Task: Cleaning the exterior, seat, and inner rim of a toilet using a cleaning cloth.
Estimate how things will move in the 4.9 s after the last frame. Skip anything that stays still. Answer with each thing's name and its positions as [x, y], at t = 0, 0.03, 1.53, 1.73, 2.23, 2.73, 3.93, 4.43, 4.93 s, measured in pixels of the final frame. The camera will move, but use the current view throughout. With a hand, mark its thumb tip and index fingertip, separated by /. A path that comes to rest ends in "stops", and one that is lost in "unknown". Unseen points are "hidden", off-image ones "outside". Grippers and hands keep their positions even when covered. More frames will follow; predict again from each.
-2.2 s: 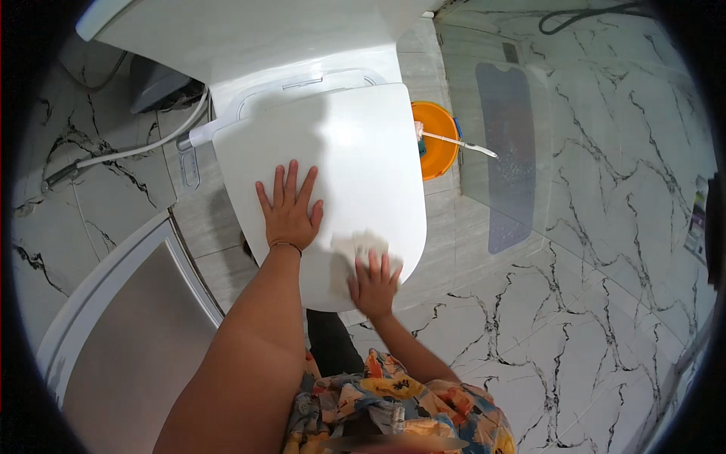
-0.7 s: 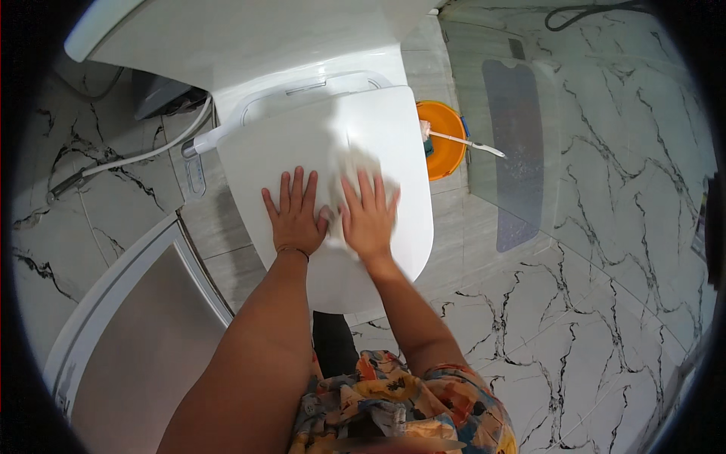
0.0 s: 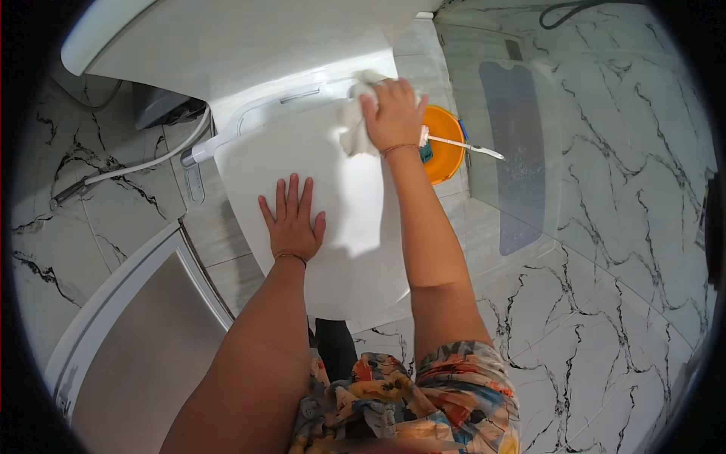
off-white cleaning cloth: [374, 113] [376, 114] [370, 193] [351, 117] [371, 255] [363, 183] [403, 277] [389, 131] [368, 273]
right hand: [364, 99]/[372, 86] [368, 101]/[378, 86] [350, 197]/[355, 166] [328, 123]/[334, 92] [355, 264]/[359, 240] [342, 201]/[347, 169] [401, 276]/[428, 258] [378, 130]/[412, 106] [348, 285]/[354, 261]

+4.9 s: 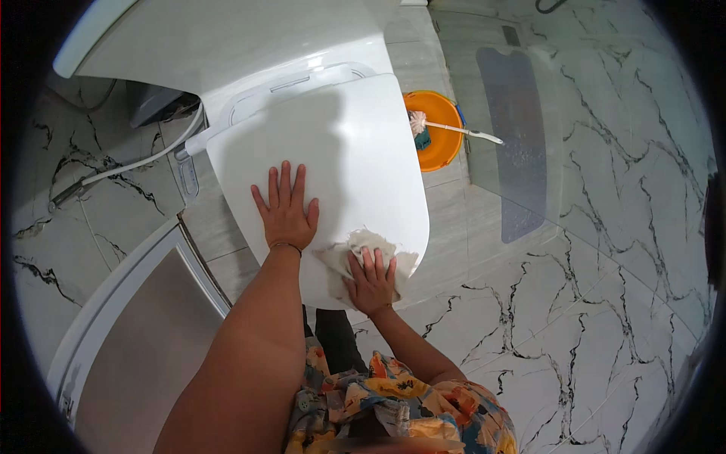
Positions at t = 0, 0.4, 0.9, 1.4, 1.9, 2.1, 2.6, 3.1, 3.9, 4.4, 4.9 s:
off-white cleaning cloth: [365, 261] [352, 115] [354, 209] [327, 255] [265, 163] [331, 263] [410, 321] [383, 294] [416, 314] [420, 310] [386, 260]
white toilet lid: [323, 187] [323, 187] [323, 187] [323, 187] [323, 187] [323, 187] [323, 187] [337, 195] [307, 128] [274, 6] [274, 7]
left hand: [311, 200]/[300, 166] [318, 196]/[307, 162] [293, 197]/[261, 169] [245, 203]/[238, 179] [235, 234]/[253, 212] [252, 250]/[264, 234] [292, 254]/[295, 252] [289, 252]/[297, 250] [128, 199]/[148, 185] [95, 71]/[115, 66] [233, 203]/[237, 204]
right hand: [346, 274]/[350, 249] [328, 123]/[340, 91] [334, 220]/[335, 190] [310, 272]/[301, 251] [249, 190]/[238, 162] [327, 282]/[309, 268] [415, 323]/[413, 315] [391, 281]/[392, 267] [429, 309]/[419, 281] [433, 305]/[426, 281] [399, 251]/[392, 229]

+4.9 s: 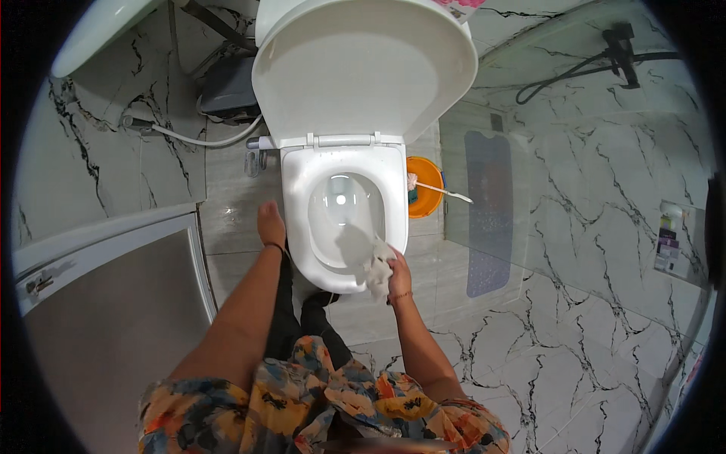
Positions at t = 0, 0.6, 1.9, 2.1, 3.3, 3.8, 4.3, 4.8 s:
off-white cleaning cloth: [378, 268] [306, 159] [404, 204] [395, 161] [380, 286] [316, 272] [298, 168] [370, 158]
left hand: [275, 198]/[273, 202] [303, 217]/[280, 208] [303, 216]/[280, 209] [301, 214]/[278, 207] [301, 212]/[277, 206] [273, 215]/[282, 209] [269, 226]/[293, 225] [306, 208]/[289, 213]
right hand: [389, 261]/[385, 247] [298, 179]/[290, 161] [386, 219]/[396, 199] [382, 180]/[389, 160] [362, 296]/[372, 279] [319, 295]/[312, 276] [298, 193]/[287, 180] [365, 175]/[365, 157]

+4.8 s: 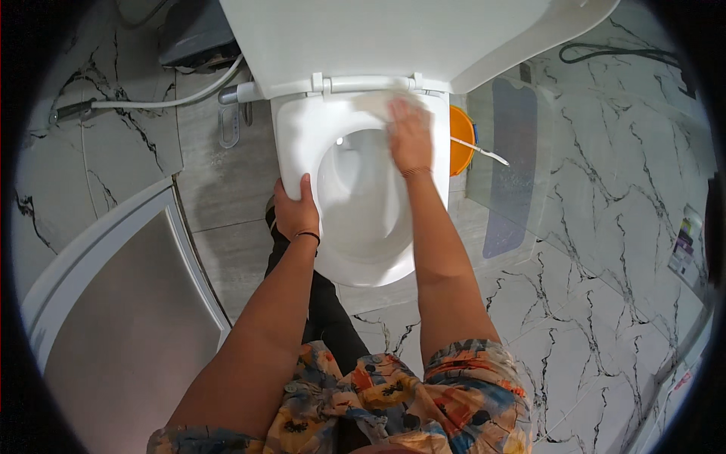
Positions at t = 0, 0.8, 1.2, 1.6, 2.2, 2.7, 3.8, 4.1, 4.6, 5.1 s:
off-white cleaning cloth: [394, 106] [351, 99] [519, 6] [369, 58] [299, 21] outside [400, 121] outside [350, 79] [351, 105]
right hand: [387, 127]/[387, 104] [345, 122]/[337, 105] [490, 5]/outside [353, 78]/[352, 49] [301, 46]/[273, 30] outside [421, 115]/[416, 99] outside [346, 104]/[329, 87] [335, 126]/[329, 106]

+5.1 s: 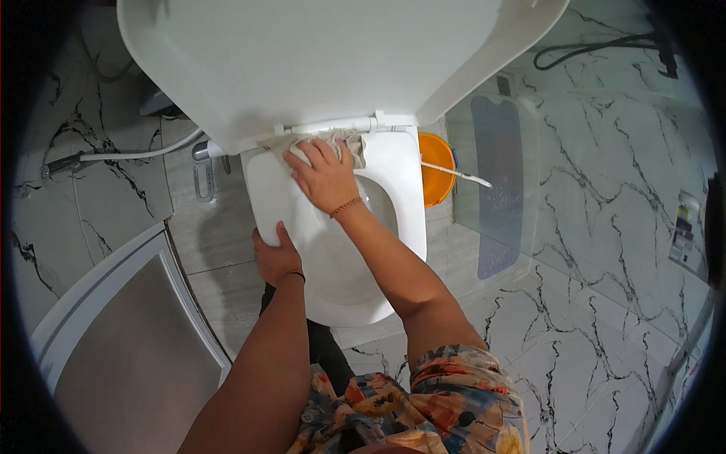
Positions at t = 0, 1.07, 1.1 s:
off-white cleaning cloth: [318, 149] [405, 215] [408, 235]
right hand: [304, 171]/[296, 152] [398, 237]/[405, 215] [398, 254]/[406, 233]

